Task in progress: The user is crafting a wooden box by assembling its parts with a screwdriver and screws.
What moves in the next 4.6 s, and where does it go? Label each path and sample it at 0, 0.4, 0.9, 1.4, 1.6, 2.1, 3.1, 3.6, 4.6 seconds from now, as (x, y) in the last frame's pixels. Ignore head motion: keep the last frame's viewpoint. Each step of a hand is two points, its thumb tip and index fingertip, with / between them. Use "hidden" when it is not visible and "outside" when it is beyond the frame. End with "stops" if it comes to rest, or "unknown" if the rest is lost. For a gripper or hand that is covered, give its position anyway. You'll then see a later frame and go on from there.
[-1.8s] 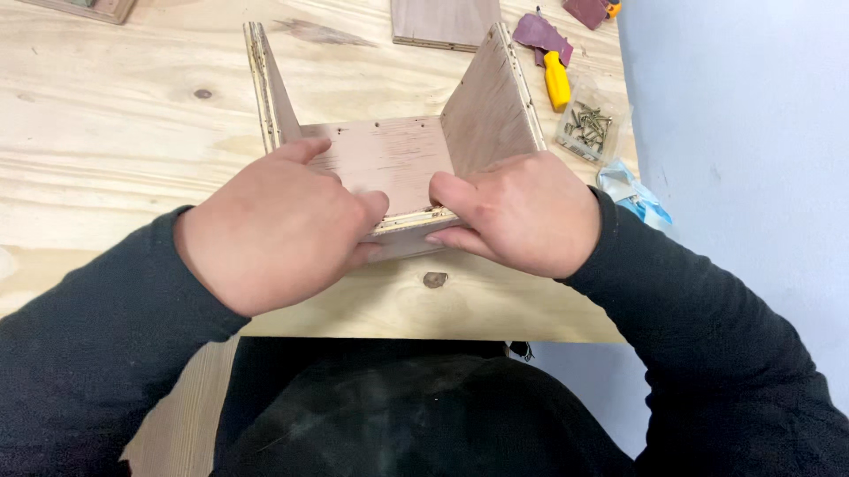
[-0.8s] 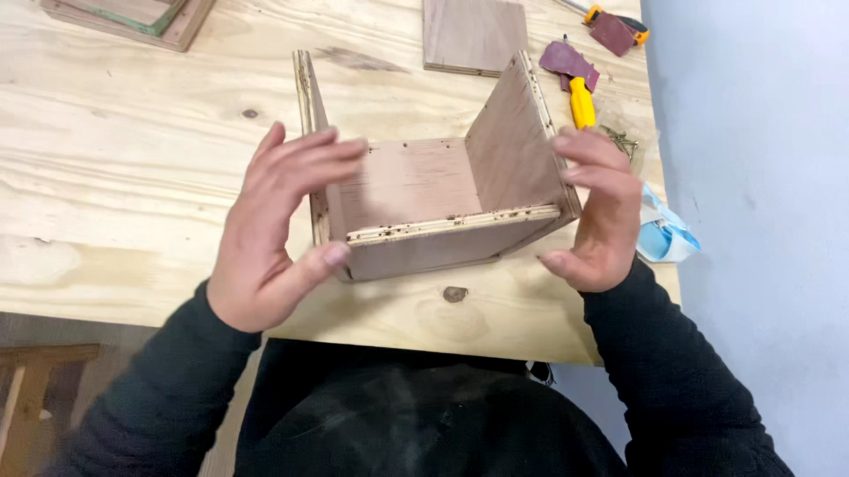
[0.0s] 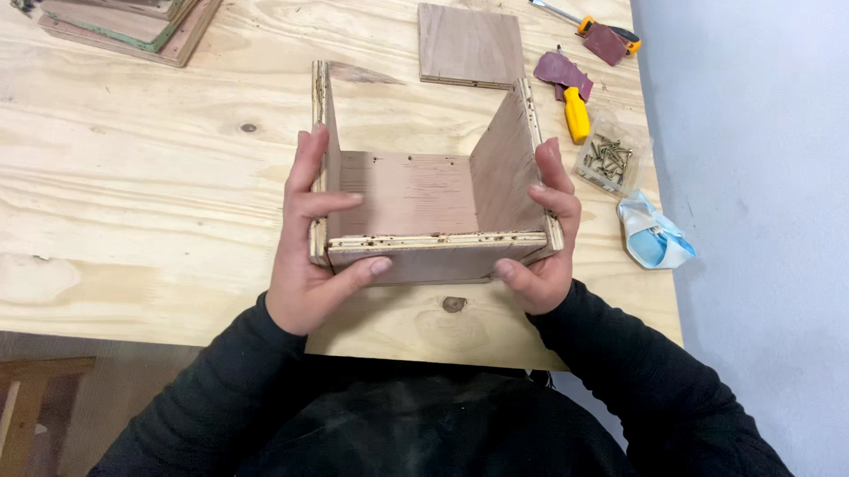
partly assembled plywood box: (424, 199) (414, 185) (413, 183) (373, 145) (368, 142) (362, 152) stops
left hand: (387, 256)/(358, 205) (325, 202)/(341, 171) (392, 216)/(362, 219) (464, 269)/(411, 212) (445, 248)/(408, 225) (444, 250)/(407, 222) (439, 253)/(405, 220) (436, 253)/(409, 219) (432, 251)/(407, 224)
right hand: (501, 261)/(531, 195) (558, 214)/(499, 195) (525, 219)/(479, 240) (485, 227)/(436, 201) (606, 122)/(604, 125) (600, 134)/(602, 139) (456, 269)/(455, 261) (443, 258)/(456, 253) (618, 163)/(619, 163)

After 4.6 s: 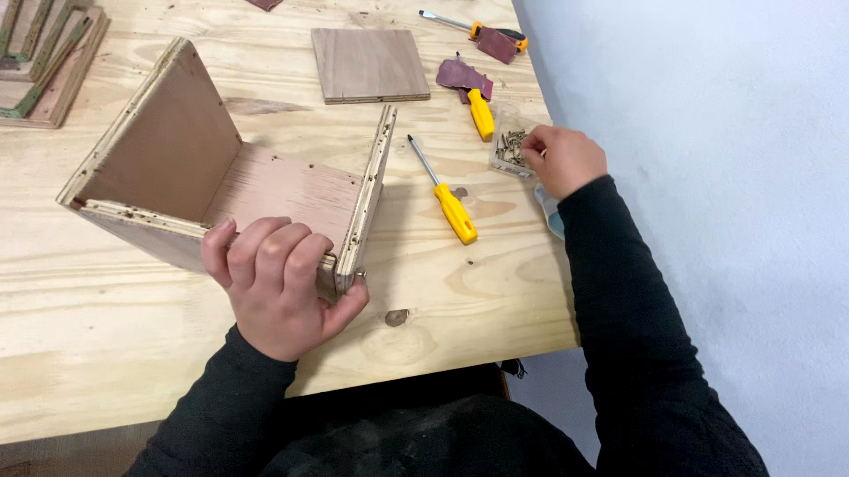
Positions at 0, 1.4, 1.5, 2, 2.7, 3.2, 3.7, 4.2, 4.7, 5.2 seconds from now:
partly assembled plywood box: (252, 183) (235, 186) stops
long yellow-handled Phillips screwdriver: (442, 191) (487, 298) (489, 296) (483, 305) (473, 298) (471, 293) (474, 291) (471, 293) (468, 296) (461, 294)
right hand: (526, 152)/(527, 152) (518, 302)/(526, 285) (515, 301)/(527, 286) (535, 297)/(523, 314) (511, 307)/(514, 283) (512, 293)/(515, 282) (513, 296)/(519, 276) (508, 310)/(510, 284) (512, 321)/(510, 289) (499, 281)/(492, 303)

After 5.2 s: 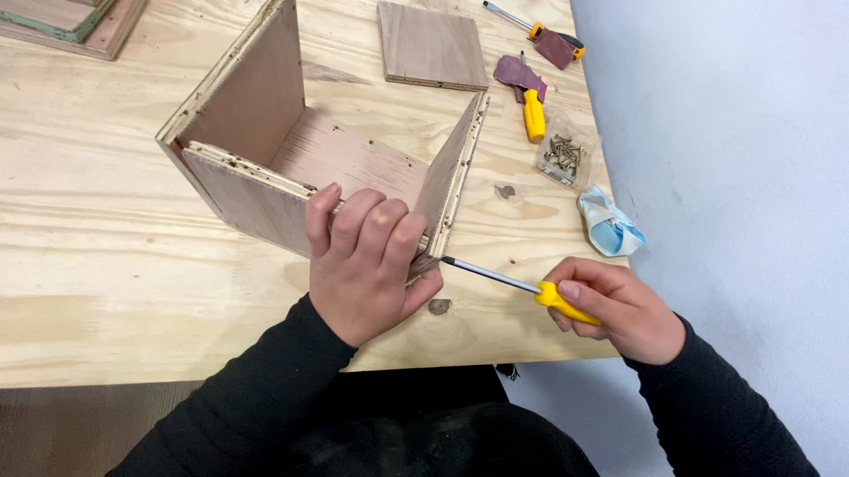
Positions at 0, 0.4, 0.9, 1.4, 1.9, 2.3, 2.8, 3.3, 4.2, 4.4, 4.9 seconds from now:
partly assembled plywood box: (326, 148) (324, 149) (329, 150) (335, 148) (336, 145) (336, 145) (336, 146) (338, 165) stops
long yellow-handled Phillips screwdriver: (543, 291) (554, 293) (543, 247) (516, 242) stops
small brass screw: hidden hidden hidden hidden hidden hidden hidden (448, 337) (469, 285) (436, 286) (423, 281)
left hand: (425, 253)/(415, 226) (429, 254)/(413, 223) (435, 257)/(412, 224) (442, 258)/(409, 227) (443, 254)/(409, 226) (445, 262)/(408, 226) (441, 255)/(410, 223) (453, 349)/(429, 332) (403, 299)/(395, 277) (446, 287)/(413, 210) (431, 274)/(410, 210)
right hand: (561, 284)/(547, 304) (556, 309)/(573, 279) (554, 256)/(548, 255) (567, 155)/(570, 161) (556, 136)/(555, 138) (558, 145)/(558, 142) (571, 176)/(576, 173) (450, 331)/(466, 312) (456, 290)/(459, 278) (436, 287)/(432, 281) (421, 284)/(437, 282)

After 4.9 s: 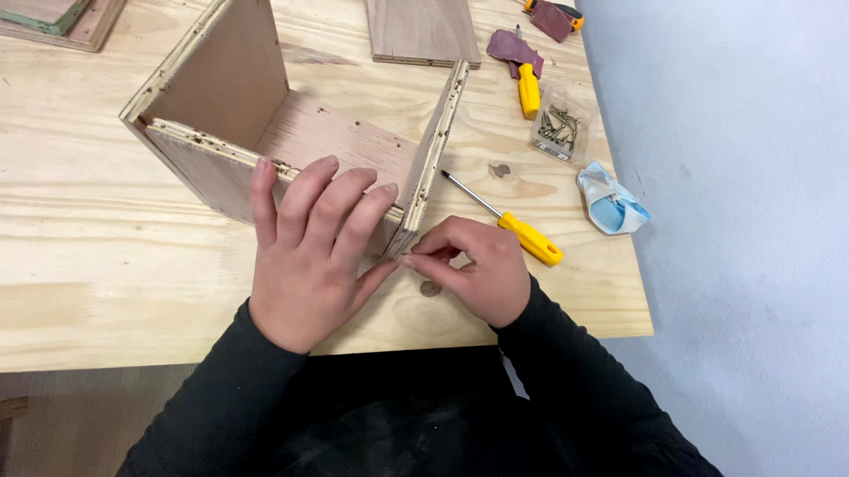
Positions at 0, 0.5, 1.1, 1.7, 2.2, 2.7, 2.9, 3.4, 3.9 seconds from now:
small brass screw: hidden hidden hidden hidden hidden (441, 260) (405, 273) (397, 276) (399, 280)
right hand: (405, 263)/(421, 261) (416, 269)/(411, 256) (410, 263)/(413, 255) (560, 121)/(559, 122) (545, 122)/(560, 123) (443, 268)/(450, 259) (409, 283)/(416, 274) (400, 281)/(407, 274) (402, 280)/(411, 260)

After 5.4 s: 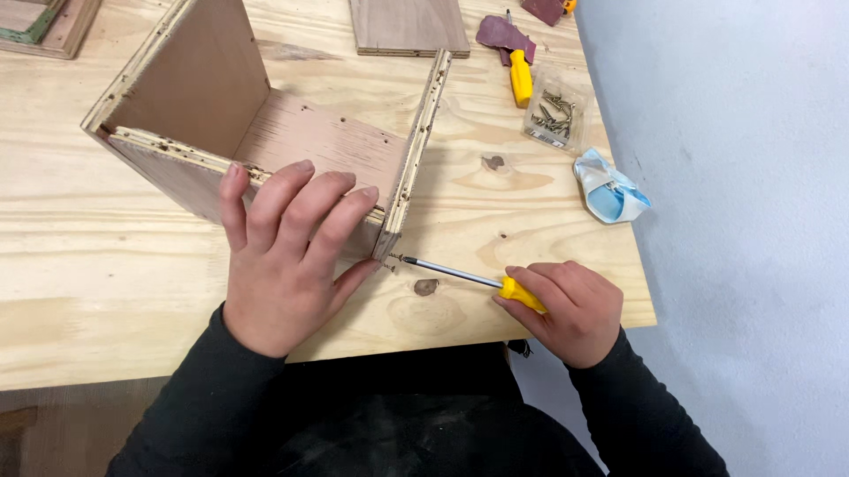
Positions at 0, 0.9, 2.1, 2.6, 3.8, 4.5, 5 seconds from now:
long yellow-handled Phillips screwdriver: (504, 286) (491, 289) (486, 295) (489, 287) (488, 286) (495, 270) (496, 274)
right hand: (493, 297)/(513, 273) (502, 290)/(500, 300) (497, 306)/(495, 301) (502, 288)/(484, 293) (493, 301)/(497, 277) (509, 270)/(516, 250) (511, 275)/(519, 261)

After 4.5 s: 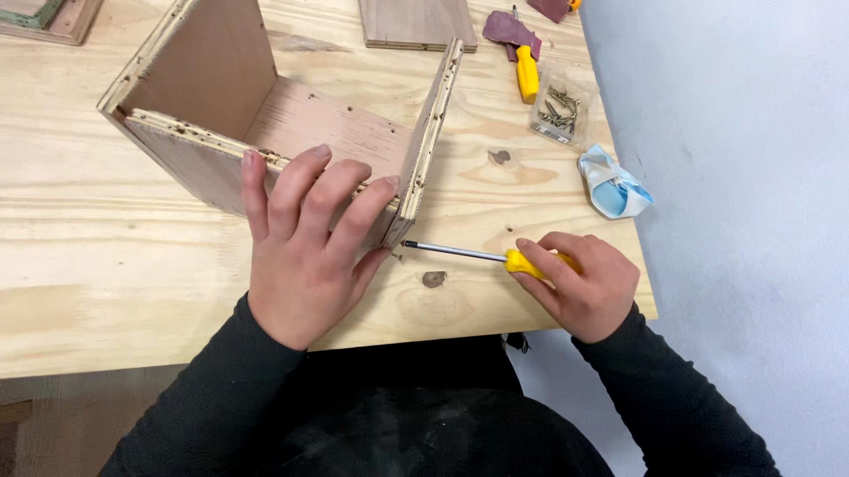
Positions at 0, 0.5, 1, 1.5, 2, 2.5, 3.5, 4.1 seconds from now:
long yellow-handled Phillips screwdriver: (509, 260) (510, 265) (504, 270) (493, 278) (495, 277) (500, 269) (491, 287) (489, 288)
right hand: (517, 264)/(524, 244) (518, 269)/(526, 255) (514, 290)/(523, 266) (510, 271)/(509, 292) (504, 282)/(500, 298) (506, 287)/(509, 261) (498, 301)/(505, 279) (494, 300)/(503, 279)

